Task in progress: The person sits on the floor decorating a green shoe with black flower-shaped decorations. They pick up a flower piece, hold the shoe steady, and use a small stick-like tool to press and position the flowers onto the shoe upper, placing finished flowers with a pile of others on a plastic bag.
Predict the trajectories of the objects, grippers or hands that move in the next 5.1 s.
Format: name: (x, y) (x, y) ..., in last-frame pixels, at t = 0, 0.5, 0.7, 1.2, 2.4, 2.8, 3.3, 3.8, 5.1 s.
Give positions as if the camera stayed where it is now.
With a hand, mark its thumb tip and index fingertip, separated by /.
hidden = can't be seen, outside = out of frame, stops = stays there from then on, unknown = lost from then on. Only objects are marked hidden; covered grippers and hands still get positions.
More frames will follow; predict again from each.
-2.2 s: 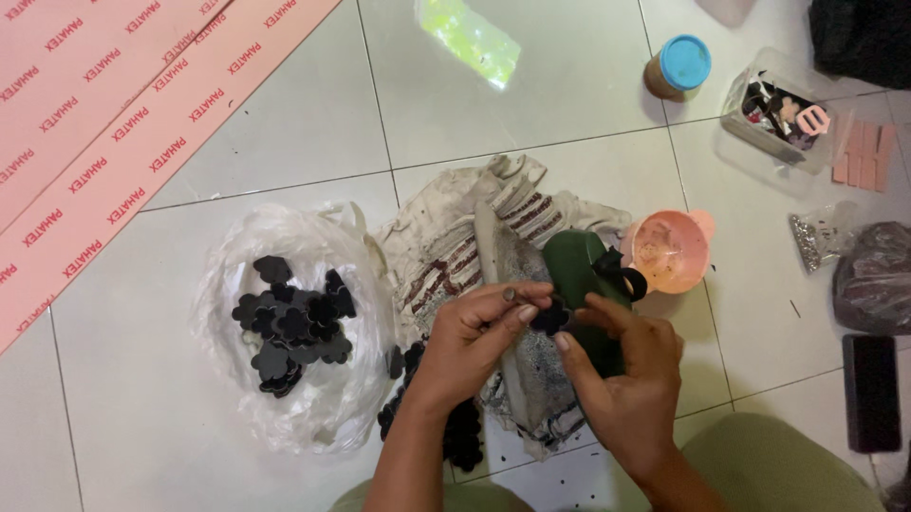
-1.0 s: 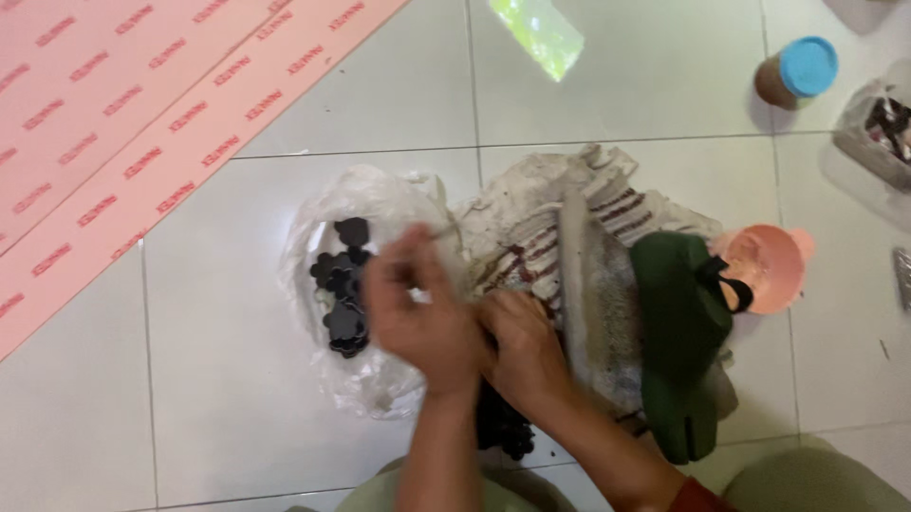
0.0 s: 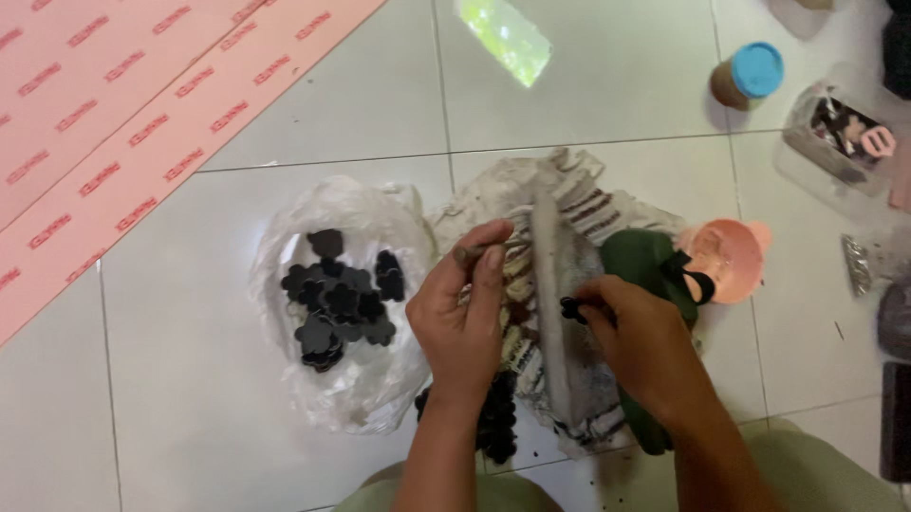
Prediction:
green shoe last: (648, 306) (653, 320) (653, 320) (647, 315) (682, 358) (679, 344) (675, 325) (671, 304) (662, 322)
metal hole punch: (484, 250) (560, 270) (565, 275) (577, 281) hidden (616, 292) (617, 292) (599, 283) hidden
black flower cutout: (572, 307) (590, 297) (590, 297) (590, 297) (590, 297) (590, 297) (590, 297) (590, 297) hidden
left hand: (494, 251)/(495, 227) (567, 275)/(575, 262) (567, 280)/(577, 270) (579, 291)/(585, 281) (604, 308)/(612, 290) (606, 306)/(617, 286) (608, 305)/(616, 285) (603, 293)/(609, 276) (638, 331)/(640, 314)
right hand: (582, 312)/(582, 298) (671, 329)/(711, 308) (647, 341)/(699, 296) (640, 338)/(690, 304) (665, 456)/(707, 359) (759, 373)/(791, 337) (764, 378)/(853, 345) (638, 376)/(700, 314) (506, 349)/(504, 323)

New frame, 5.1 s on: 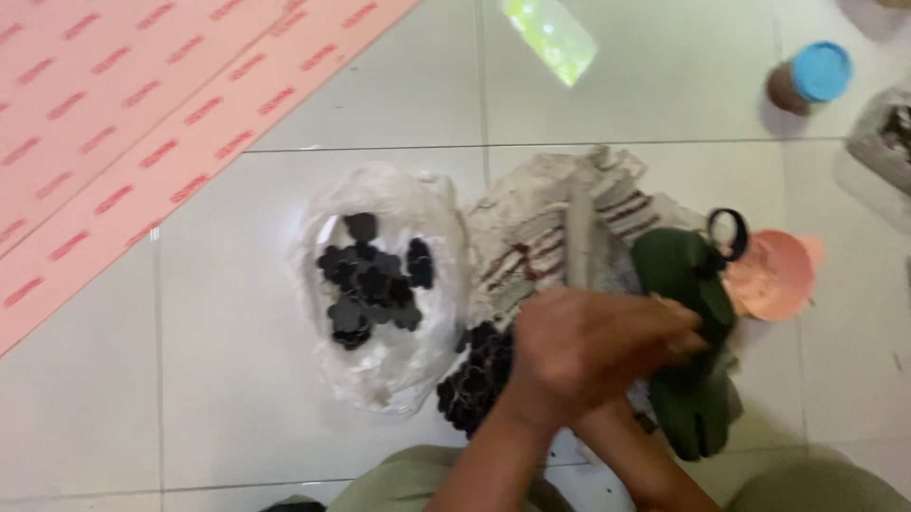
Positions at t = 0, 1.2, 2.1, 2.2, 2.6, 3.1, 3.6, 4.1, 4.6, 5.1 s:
green shoe last: (688, 341) (688, 341) (700, 307) (703, 303) (699, 319) (707, 365) (798, 437) outside (686, 316) (695, 314)
metal hole punch: hidden (579, 255) (626, 284) (640, 288) (665, 295) (661, 297) (657, 298) (653, 298) (626, 286) (626, 300)
black flower cutout: hidden (605, 300) (628, 303) (628, 303) (628, 303) (628, 303) (628, 303) (628, 303) (628, 303) (647, 318)
left hand: (670, 333)/(675, 316) (583, 254)/(590, 245) (632, 292)/(635, 278) (637, 299)/(645, 281) (646, 306)/(660, 295) (633, 313)/(635, 305) (634, 313)/(649, 296) (640, 311)/(649, 295) (629, 297)/(637, 281) (630, 314)/(639, 306)
right hand: (530, 344)/(530, 318) (613, 298)/(624, 286) (683, 331)/(734, 289) (678, 328)/(738, 282) (670, 389)/(747, 322) (685, 455)/(747, 363) (760, 420)/(863, 373) (729, 505)/(749, 475) (659, 382)/(741, 323) (681, 360)/(744, 319)

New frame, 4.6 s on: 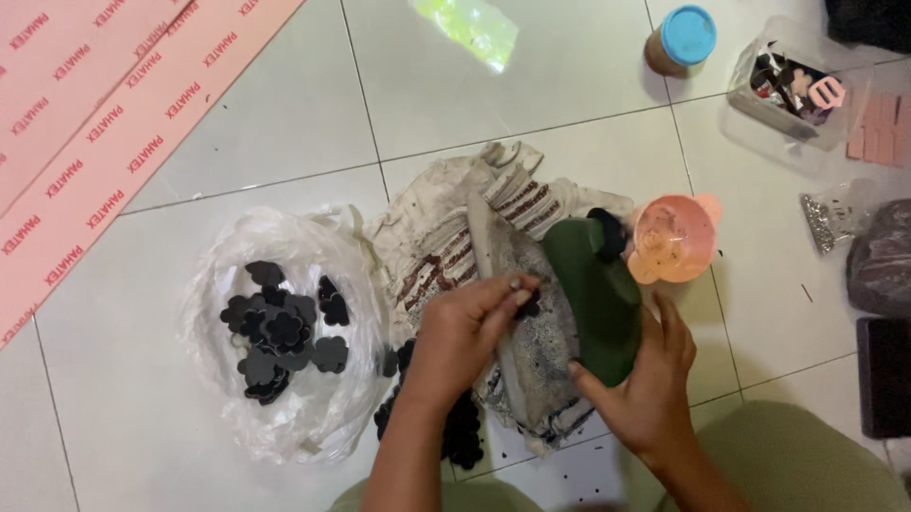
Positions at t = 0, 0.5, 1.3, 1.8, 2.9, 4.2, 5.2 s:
metal hole punch: (518, 287) (521, 301) (450, 273) (501, 363) (480, 271) (549, 288) (548, 291)
black flower cutout: (530, 303) (549, 312) (505, 346) hidden hidden hidden hidden
black flower cutout: hidden hidden hidden (311, 311) (520, 297) hidden hidden
left hand: (521, 298)/(528, 280) (526, 315)/(535, 305) (451, 282)/(455, 261) (495, 340)/(481, 320) (479, 275)/(489, 264) (536, 306)/(550, 281) (537, 309)/(541, 292)
right hand: (579, 370)/(641, 298) (585, 350)/(629, 300) (521, 347)/(530, 310) (319, 332)/(304, 303) (542, 314)/(551, 286) (574, 349)/(635, 273) (673, 402)/(758, 319)

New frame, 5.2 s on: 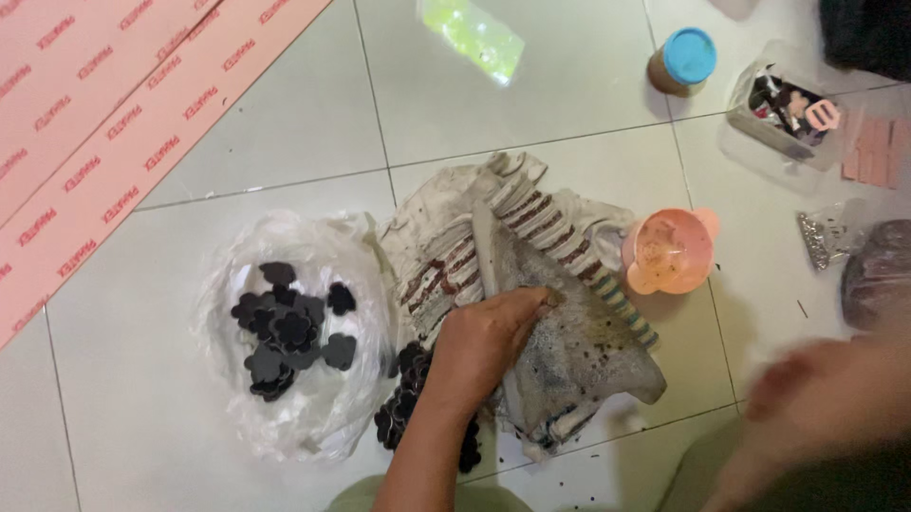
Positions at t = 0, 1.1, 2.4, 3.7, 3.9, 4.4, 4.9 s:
green shoe last: hidden (786, 449) (582, 330) stops
metal hole punch: (549, 297) (547, 298) (525, 311) (543, 366) (483, 317) (452, 287) (464, 270)
black flower cutout: (339, 351) (339, 351) (339, 351) (337, 353) (343, 351) (345, 360) (518, 296)
left hand: (539, 314)/(543, 297) (537, 314)/(541, 295) (532, 321)/(533, 309) (523, 353)/(522, 335) (484, 316)/(468, 302) (443, 304)/(428, 272) (464, 272)/(470, 263)
right hand: (668, 408)/(751, 328) (607, 432)/(643, 333) (559, 340)/(576, 301) (330, 370)/(322, 348) (320, 371)/(313, 337) (335, 376)/(335, 358) (523, 329)/(516, 300)

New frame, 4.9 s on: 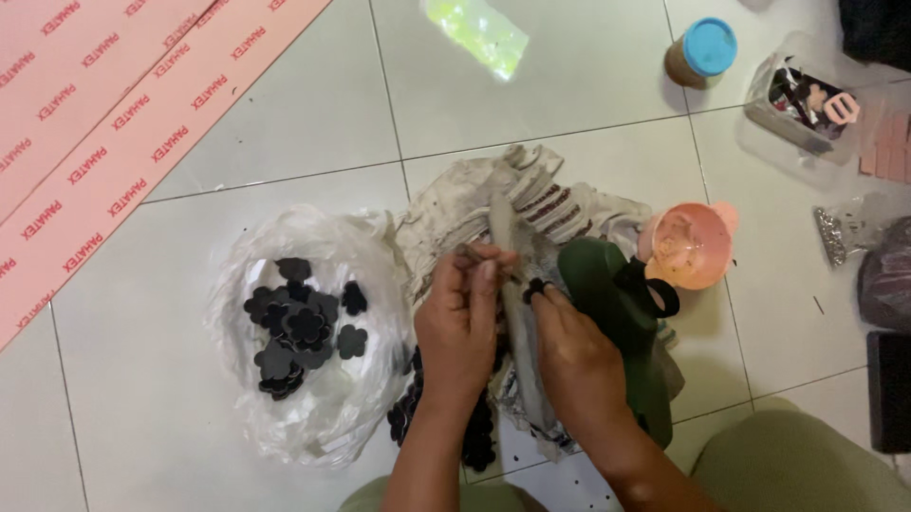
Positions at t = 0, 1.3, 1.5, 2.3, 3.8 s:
green shoe last: (619, 320) (610, 314) (620, 317) (654, 339) (617, 309)
metal hole punch: (487, 263) (577, 288) (581, 291) hidden (542, 284)
black flower cutout: (535, 292) hidden hidden hidden (567, 307)
left hand: (487, 265)/(493, 257) (564, 303)/(578, 280) (559, 314)/(579, 288) (557, 314)/(565, 295) (550, 303)/(557, 287)
right hand: (545, 325)/(538, 295) (579, 386)/(666, 315) (611, 393)/(671, 312) (650, 436)/(689, 337) (603, 363)/(695, 300)

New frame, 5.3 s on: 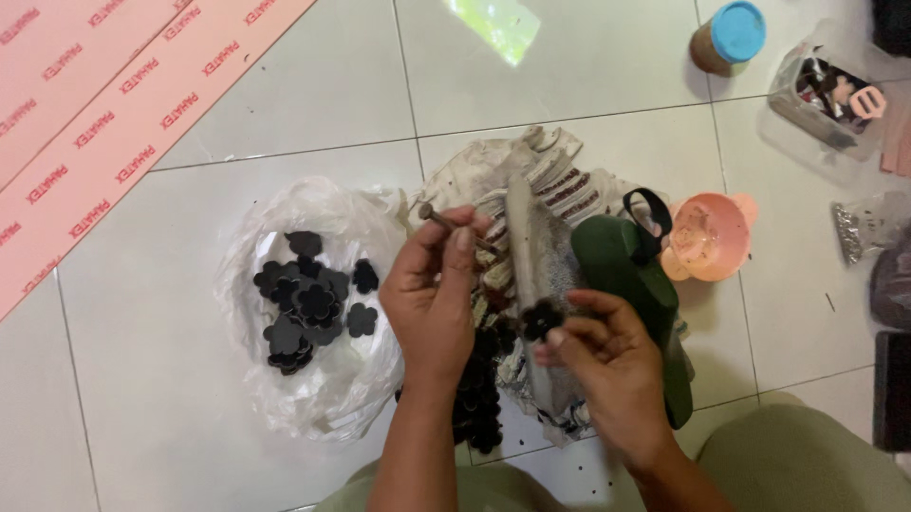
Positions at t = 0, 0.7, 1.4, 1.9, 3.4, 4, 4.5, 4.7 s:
green shoe last: (629, 299) (629, 299) (629, 299) (629, 299) (628, 287) (689, 304) (649, 335) (906, 337)
metal hole punch: (458, 230) (143, 320) (181, 290) (344, 227) (574, 272) (586, 273) (578, 275) (575, 276)
black flower cutout: (362, 320) (360, 319) (349, 331) (551, 255) hidden hidden hidden hidden
left hand: (467, 235)/(469, 214) (116, 333)/(122, 306) (158, 297)/(153, 270) (340, 228)/(332, 210) (570, 282)/(577, 265) (577, 288)/(579, 267) (566, 291)/(565, 281) (572, 289)/(573, 273)
right hand: (554, 337)/(562, 296) (364, 336)/(352, 311) (354, 319)/(352, 318) (552, 264)/(553, 235) (618, 328)/(681, 273) (666, 385)/(734, 297) (651, 428)/(688, 332) (731, 397)/(842, 292)

